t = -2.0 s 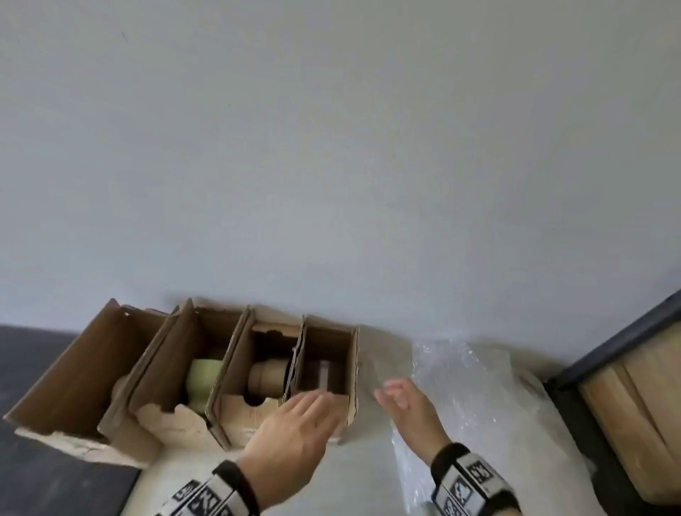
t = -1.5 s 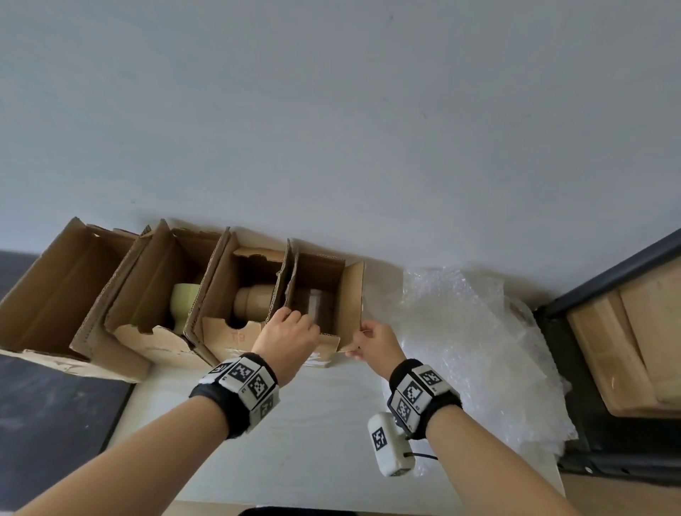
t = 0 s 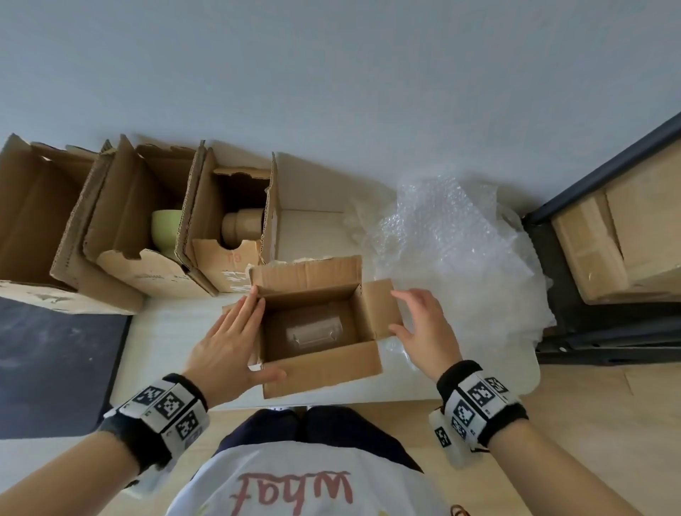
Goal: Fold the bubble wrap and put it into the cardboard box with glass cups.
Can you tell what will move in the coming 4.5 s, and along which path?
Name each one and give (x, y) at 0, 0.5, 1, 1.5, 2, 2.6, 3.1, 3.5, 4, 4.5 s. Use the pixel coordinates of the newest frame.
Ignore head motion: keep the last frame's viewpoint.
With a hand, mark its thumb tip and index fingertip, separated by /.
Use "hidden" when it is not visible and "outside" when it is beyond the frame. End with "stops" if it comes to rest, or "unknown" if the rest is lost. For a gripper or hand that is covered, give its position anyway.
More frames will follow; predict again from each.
clear glass cup: (314, 331) (314, 331) (314, 321) (328, 324) stops
rectangular bubble wrap sheet: (447, 234) (447, 234) (447, 234) (447, 234) (447, 234) (453, 245) (448, 257) (432, 260) (384, 240) (348, 198)
left hand: (289, 369)/(258, 291) (286, 369)/(254, 285) (288, 369)/(263, 287) (288, 368)/(264, 286) (291, 361)/(261, 293) (277, 358)/(273, 320) (314, 311)/(329, 303) (372, 263)/(383, 265) (385, 209)/(395, 206) (308, 168)/(310, 152)
right hand: (393, 324)/(391, 294) (323, 321)/(313, 299) (325, 333)/(320, 335) (404, 288)/(404, 276) (451, 307)/(457, 271) (464, 282)/(464, 277) (475, 272)/(474, 277) (472, 258)/(471, 258) (391, 268)/(408, 256) (413, 227)/(433, 198)

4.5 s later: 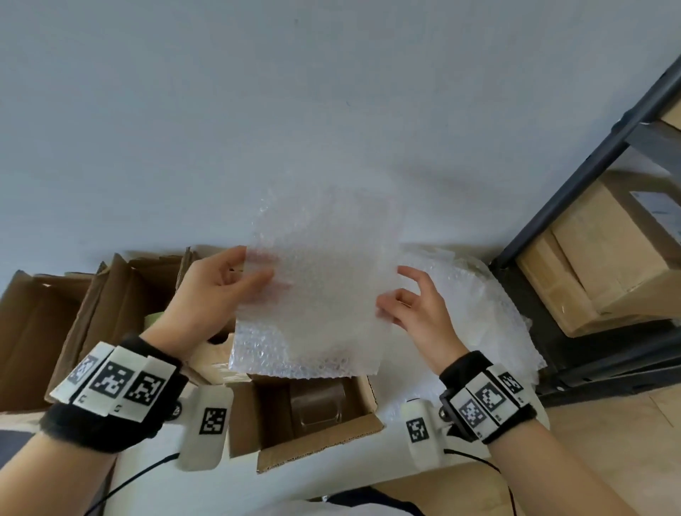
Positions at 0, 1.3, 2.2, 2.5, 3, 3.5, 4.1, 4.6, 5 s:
rectangular bubble wrap sheet: (317, 282) (285, 300) (317, 371) (291, 406) (271, 411) (273, 412) (275, 412) (282, 411) (282, 411)
left hand: (272, 271)/(275, 255) (244, 293)/(262, 288) (262, 425)/(253, 377) (271, 454)/(249, 391) (274, 457)/(252, 395) (274, 457)/(250, 394) (274, 456)/(247, 391) (281, 461)/(253, 384) (275, 461)/(255, 386)
right hand: (380, 298)/(393, 269) (324, 304)/(314, 301) (336, 363)/(337, 330) (313, 391)/(309, 374) (282, 401)/(273, 395) (290, 423)/(271, 427) (297, 428)/(285, 417) (403, 332)/(398, 316) (421, 351)/(426, 313)

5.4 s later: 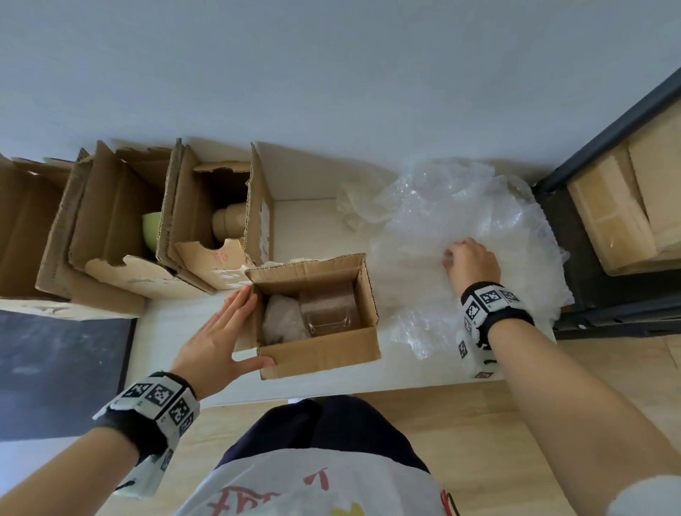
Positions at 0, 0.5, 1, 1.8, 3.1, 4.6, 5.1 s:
small cardboard box: (313, 316) (305, 320) stops
rectangular bubble wrap sheet: (442, 234) (446, 201) (292, 201) (254, 216) (374, 236) (344, 312) (339, 306)
left hand: (273, 361)/(252, 289) (292, 321)/(294, 278) (278, 163)/(312, 163) (205, 153)/(218, 136) (317, 310)/(331, 302) (296, 360)/(299, 330) (274, 370)/(265, 318)
right hand: (452, 258)/(450, 256) (456, 224)/(455, 221) (347, 214)/(366, 187) (309, 209)/(295, 192) (407, 207)/(407, 194) (350, 314)/(343, 301) (342, 312)/(346, 313)

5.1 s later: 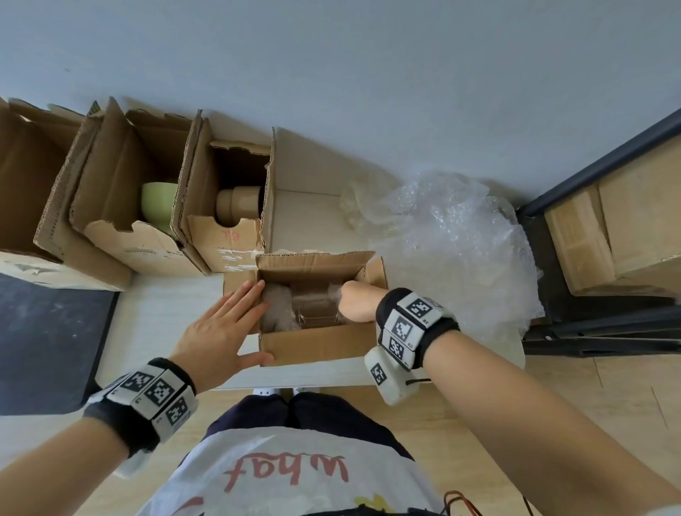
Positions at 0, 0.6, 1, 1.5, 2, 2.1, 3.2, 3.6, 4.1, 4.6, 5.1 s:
small cardboard box: (314, 307) (313, 305) (316, 297) (318, 297) (321, 295) (321, 297) (318, 304) stops
ragged bubble wrap sheet: hidden hidden (451, 200) (424, 207) (441, 212) (447, 210) (412, 217) (406, 153) (382, 87) (360, 64) (377, 181)
left hand: (278, 355)/(266, 304) (274, 353)/(257, 320) (281, 340)/(264, 306) (282, 344)/(255, 286) (282, 342)/(255, 275) (284, 344)/(253, 271) (292, 334)/(279, 286) (392, 227)/(340, 115) outside outside (331, 107)/(324, 15)
right hand: (345, 304)/(346, 307) (337, 299)/(334, 311) (410, 227)/(401, 223) (410, 208)/(406, 192) (443, 186)/(442, 189) (461, 165)/(461, 167) (453, 201)/(447, 198) (452, 108)/(433, 98) (531, 80)/(473, 49) (427, 99)/(420, 102) (429, 84)/(398, 64)

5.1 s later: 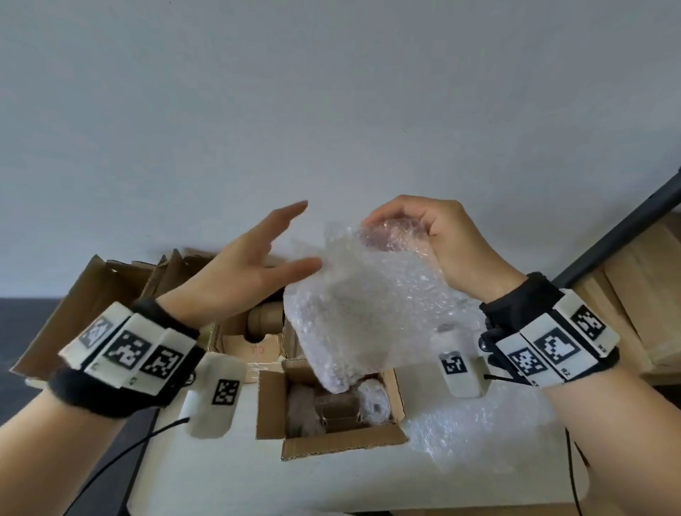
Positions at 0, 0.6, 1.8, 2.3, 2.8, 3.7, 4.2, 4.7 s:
ragged bubble wrap sheet: (362, 303) (319, 307) (349, 286) (338, 275) (304, 275) (329, 317) (314, 329) (327, 314)
left hand: (320, 260)/(315, 201) (315, 241)/(313, 234) (329, 319)/(302, 226) (270, 227)/(275, 241) (279, 220)/(288, 245) (283, 290)/(297, 282) (307, 297)/(320, 303) (338, 340)/(336, 319)
right hand: (393, 229)/(367, 223) (380, 229)/(360, 218) (360, 238)/(353, 231) (371, 241)/(371, 243) (339, 284)/(339, 263) (391, 283)/(358, 286) (338, 307)/(332, 272) (365, 296)/(346, 298)

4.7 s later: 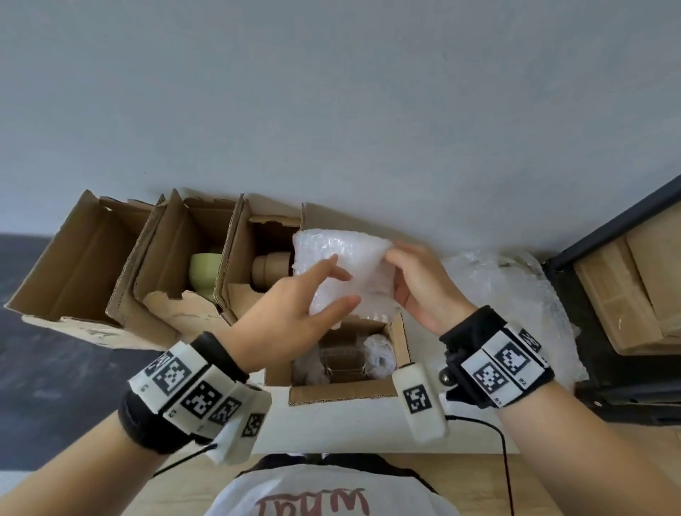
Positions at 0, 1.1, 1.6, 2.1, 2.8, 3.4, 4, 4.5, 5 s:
small cardboard box: (340, 362) (340, 362) (340, 362) (340, 362) (327, 349) (330, 343) (340, 348) (349, 354) (358, 357)
ragged bubble wrap sheet: (343, 271) (334, 352) (335, 356) (332, 351) (326, 347) (325, 344) (331, 351) stops
left hand: (358, 301)/(353, 278) (293, 356)/(303, 339) (303, 380)/(298, 379) (306, 378)/(297, 372) (328, 396)/(327, 364) (324, 401)/(326, 370) (348, 396)/(345, 376) (345, 395)/(353, 383) (352, 406)/(350, 392)
right hand: (383, 254)/(362, 255) (351, 330)/(341, 325) (356, 353)/(343, 357) (362, 371)/(327, 364) (353, 357)/(343, 326) (356, 334)/(358, 318) (456, 359)/(466, 326) (453, 362)/(472, 337) (446, 418)/(428, 374)

